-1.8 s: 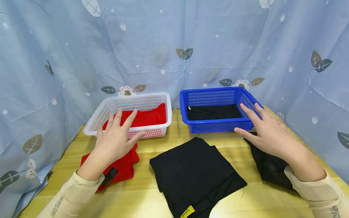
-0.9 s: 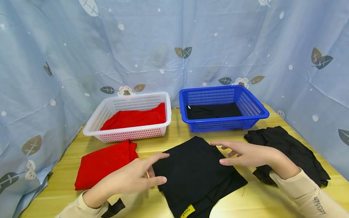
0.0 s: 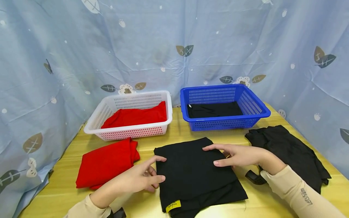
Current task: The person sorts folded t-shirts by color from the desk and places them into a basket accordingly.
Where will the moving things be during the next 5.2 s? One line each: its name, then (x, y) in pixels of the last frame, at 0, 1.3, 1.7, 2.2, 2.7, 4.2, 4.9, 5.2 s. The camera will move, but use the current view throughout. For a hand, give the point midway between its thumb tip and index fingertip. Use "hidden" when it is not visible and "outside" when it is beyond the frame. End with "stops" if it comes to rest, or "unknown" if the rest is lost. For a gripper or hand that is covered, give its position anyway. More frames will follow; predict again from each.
folded black t-shirt with yellow tag: (197, 174) (198, 171) (200, 169) (203, 156) (206, 129) (218, 96) (217, 103) (217, 105)
left hand: (164, 169) (169, 158) (174, 159) (174, 145) (179, 118) (195, 89) (197, 101) (197, 103)
right hand: (208, 156) (205, 160) (209, 158) (215, 146) (224, 119) (233, 86) (231, 98) (232, 101)

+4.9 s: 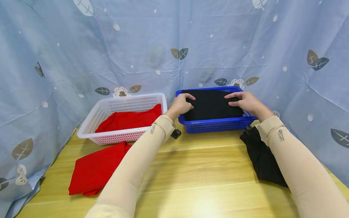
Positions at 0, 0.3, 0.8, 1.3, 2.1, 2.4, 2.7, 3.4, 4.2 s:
left hand: (192, 103) (192, 106) (194, 108) (194, 110) (195, 112) (199, 113) (198, 110) (207, 121) (229, 162)
right hand: (226, 100) (226, 103) (228, 106) (230, 109) (232, 112) (231, 110) (232, 108) (250, 116) (274, 138)

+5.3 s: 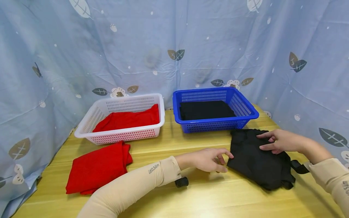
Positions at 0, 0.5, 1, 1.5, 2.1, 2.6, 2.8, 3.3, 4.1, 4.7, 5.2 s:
loosely folded black t-shirt: (260, 157) (245, 160) (219, 160) (200, 161) (201, 160) (198, 163) (198, 163) (196, 164) (198, 154) (202, 135) (206, 122)
left hand: (229, 166) (219, 160) (196, 151) (179, 144) (174, 149) (178, 154) (178, 154) (180, 156) (179, 143) (181, 124) (185, 109)
right hand: (257, 142) (250, 146) (237, 151) (223, 159) (228, 148) (219, 155) (216, 155) (214, 158) (220, 145) (223, 126) (226, 110)

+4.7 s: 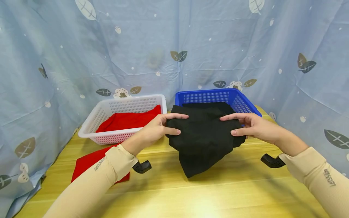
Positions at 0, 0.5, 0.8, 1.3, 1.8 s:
loosely folded black t-shirt: (204, 133) (209, 122) (210, 114) (214, 97) (215, 81)
left hand: (183, 124) (187, 109) (189, 102) (195, 85) (197, 75)
right hand: (225, 126) (228, 110) (229, 102) (233, 85) (233, 74)

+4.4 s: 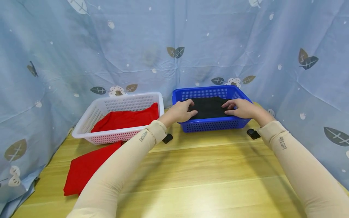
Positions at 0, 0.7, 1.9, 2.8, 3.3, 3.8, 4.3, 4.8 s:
folded red t-shirt: (89, 168) (89, 168) (89, 168) (89, 168) (98, 169) (104, 169) (120, 168) (130, 167)
left hand: (194, 110) (175, 112) (91, 154) (65, 172) (74, 171) (85, 174) (103, 173) (113, 172)
right hand: (222, 110) (212, 112) (155, 148) (123, 162) (116, 162) (116, 165) (127, 163) (141, 163)

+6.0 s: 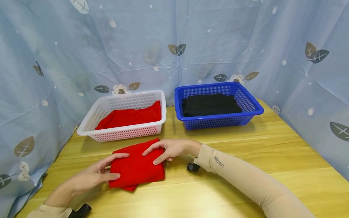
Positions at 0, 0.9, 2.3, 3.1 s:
folded red t-shirt: (137, 164) (136, 157) (127, 108) (129, 114)
left hand: (123, 165) (122, 157) (114, 105) (119, 113)
right hand: (147, 160) (148, 151) (138, 103) (138, 113)

